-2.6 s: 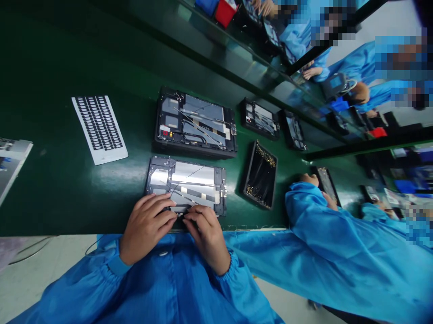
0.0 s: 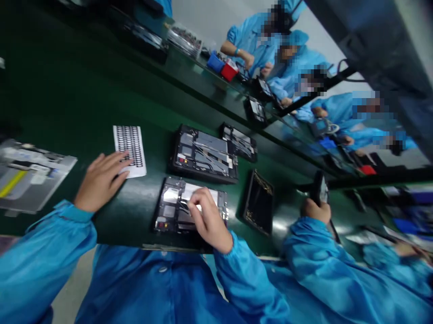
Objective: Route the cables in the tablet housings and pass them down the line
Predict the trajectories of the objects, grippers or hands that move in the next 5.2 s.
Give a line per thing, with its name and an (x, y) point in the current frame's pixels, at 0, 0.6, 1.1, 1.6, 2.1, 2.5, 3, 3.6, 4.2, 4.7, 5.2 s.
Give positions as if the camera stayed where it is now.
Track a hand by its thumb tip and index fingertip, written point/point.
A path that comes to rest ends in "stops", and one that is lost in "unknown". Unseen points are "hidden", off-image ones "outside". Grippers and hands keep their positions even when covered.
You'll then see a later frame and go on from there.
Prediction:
black tablet housing: (189, 207) (195, 207) (195, 207) (195, 207) (195, 207) (195, 207) (195, 207) (193, 208) (196, 208) (217, 152) (213, 153)
black tablet housing: (239, 142) (239, 142) (239, 142) (239, 142) (239, 142) (239, 142) (239, 142) (239, 142) (239, 142) (239, 142) (189, 110)
left hand: (131, 175)/(135, 164) (213, 236)/(214, 236) (215, 234)/(214, 235) (216, 234)/(214, 237) (216, 234)/(214, 237) (215, 235)/(213, 237) (216, 235)/(214, 236) (214, 234)/(213, 236) (170, 231)/(168, 202) (192, 171)/(187, 139) (164, 94)/(158, 91)
right hand: (190, 203)/(186, 206) (222, 241)/(217, 238) (219, 239)/(214, 235) (223, 240)/(221, 236) (223, 240)/(220, 237) (223, 239)/(220, 236) (223, 241)/(222, 237) (219, 244)/(219, 236) (218, 240)/(226, 223) (235, 185)/(246, 169) (222, 113)/(219, 117)

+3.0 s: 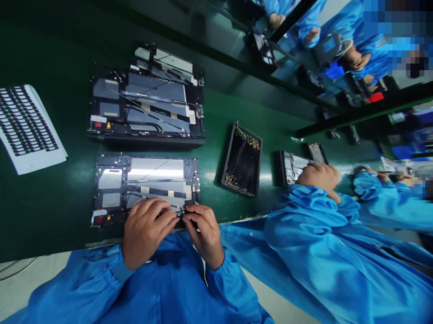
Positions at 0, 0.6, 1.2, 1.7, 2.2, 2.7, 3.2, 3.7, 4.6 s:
black tablet housing: (146, 190) (146, 191) (147, 191) (143, 106) stops
black tablet housing: (167, 67) (167, 67) (167, 67) (167, 67) (99, 34) outside (101, 254) (101, 224) (124, 205)
left hand: (176, 216)/(175, 217) (175, 216)/(174, 217) (117, 225)/(99, 195) (109, 146)/(79, 92) (42, 18)/(35, 16) outside (44, 287)/(38, 256) (35, 173)/(39, 152) (58, 203)/(63, 192)
right hand: (187, 220)/(183, 217) (185, 223)/(180, 217) (185, 218)/(189, 200) (189, 151)/(198, 124) (162, 41)/(164, 51) outside/(154, 4) unknown

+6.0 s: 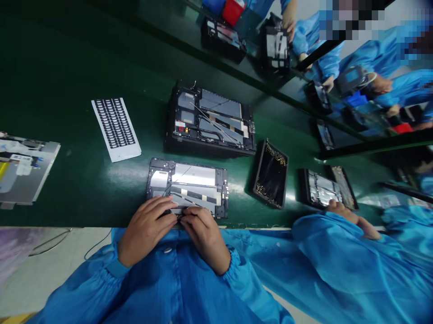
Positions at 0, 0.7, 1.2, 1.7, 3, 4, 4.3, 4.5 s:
black tablet housing: (187, 189) (188, 188) (187, 189) (187, 195) (199, 186) stops
left hand: (174, 220)/(178, 220) (176, 218)/(178, 220) (176, 219)/(177, 220) (160, 207)/(165, 205) (184, 198)/(186, 193) (214, 212)/(215, 212) stops
right hand: (185, 223)/(179, 221) (186, 222)/(182, 220) (187, 224)/(183, 219) (178, 227)/(173, 216) (237, 219)/(232, 217) (221, 216)/(214, 212) (221, 216)/(214, 211) (226, 216)/(222, 213)

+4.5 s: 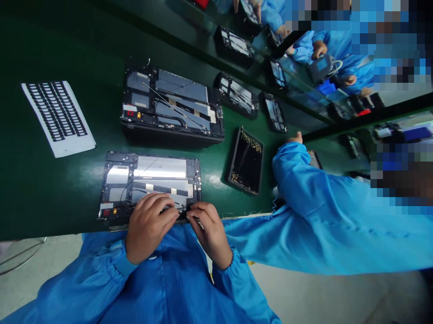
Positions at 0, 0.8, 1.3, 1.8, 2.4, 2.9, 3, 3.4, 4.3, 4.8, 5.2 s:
black tablet housing: (151, 187) (150, 187) (150, 187) (150, 187) (150, 186) (145, 194) (142, 196) (153, 152) (157, 102) stops
black tablet housing: (238, 95) (238, 95) (238, 95) (238, 95) (238, 95) (238, 95) (238, 95) (238, 95) (171, 66) outside (146, 206)
left hand: (176, 213)/(176, 215) (177, 212)/(177, 215) (177, 212)/(177, 215) (176, 211)/(177, 215) (174, 213)/(173, 214) (121, 219)/(102, 190) (112, 223)/(95, 194) (102, 204)/(61, 152) unknown
right hand: (189, 217)/(185, 214) (187, 217)/(182, 213) (188, 218)/(183, 215) (188, 217)/(182, 212) (184, 223)/(180, 213) (178, 220)/(184, 200) (179, 220)/(180, 203) (207, 199)/(217, 176) (198, 73)/(199, 78) (255, 11)/(237, 46) (201, 212)/(196, 203)

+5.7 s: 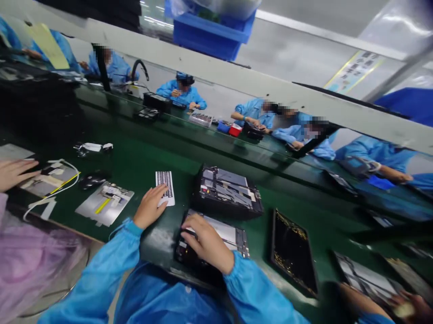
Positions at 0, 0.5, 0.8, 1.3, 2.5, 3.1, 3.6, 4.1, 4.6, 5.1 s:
black tablet housing: (215, 243) (215, 243) (215, 243) (215, 235) stops
left hand: (165, 202)/(168, 191) (164, 204)/(162, 182) (166, 203)/(164, 181) (203, 264)/(208, 250) (201, 259)/(205, 262) (205, 259)/(207, 262) (205, 259)/(207, 262) (206, 259)/(207, 262) (204, 259)/(207, 252) (199, 258)/(205, 251)
right hand: (185, 233)/(183, 231) (163, 199)/(162, 201) (174, 196)/(174, 199) (223, 281)/(219, 277) (211, 264)/(207, 262) (213, 266)/(210, 263) (214, 267)/(211, 263) (214, 266)/(211, 262) (213, 276)/(211, 259) (208, 278)/(205, 260)

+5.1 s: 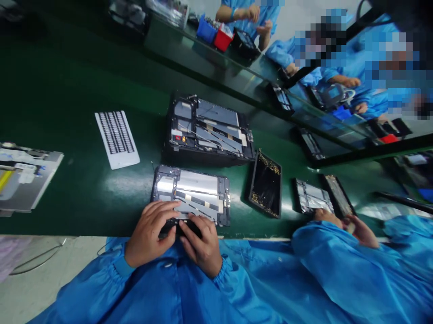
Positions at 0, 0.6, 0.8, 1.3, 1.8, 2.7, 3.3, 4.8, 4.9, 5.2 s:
black tablet housing: (191, 197) (183, 205) (183, 205) (183, 205) (193, 196) (191, 195) (192, 196) (191, 197) (192, 197) (195, 196)
thin black pry tool: (194, 228) hidden hidden hidden hidden hidden hidden (228, 229) (228, 229) hidden
left hand: (174, 226)/(181, 218) (113, 171)/(124, 155) (116, 173)/(125, 161) (118, 166)/(123, 154) (215, 227)/(216, 226) (214, 224)/(213, 225) (215, 223)/(214, 225) (215, 222)/(213, 223) (216, 224)/(216, 222) (178, 217)/(178, 202)
right hand: (186, 237)/(182, 224) (131, 177)/(128, 179) (130, 166)/(129, 168) (170, 184)/(165, 185) (222, 229)/(217, 227) (220, 227)/(212, 224) (227, 229)/(223, 225) (220, 235)/(218, 225) (220, 235)/(219, 224) (217, 237)/(217, 223)

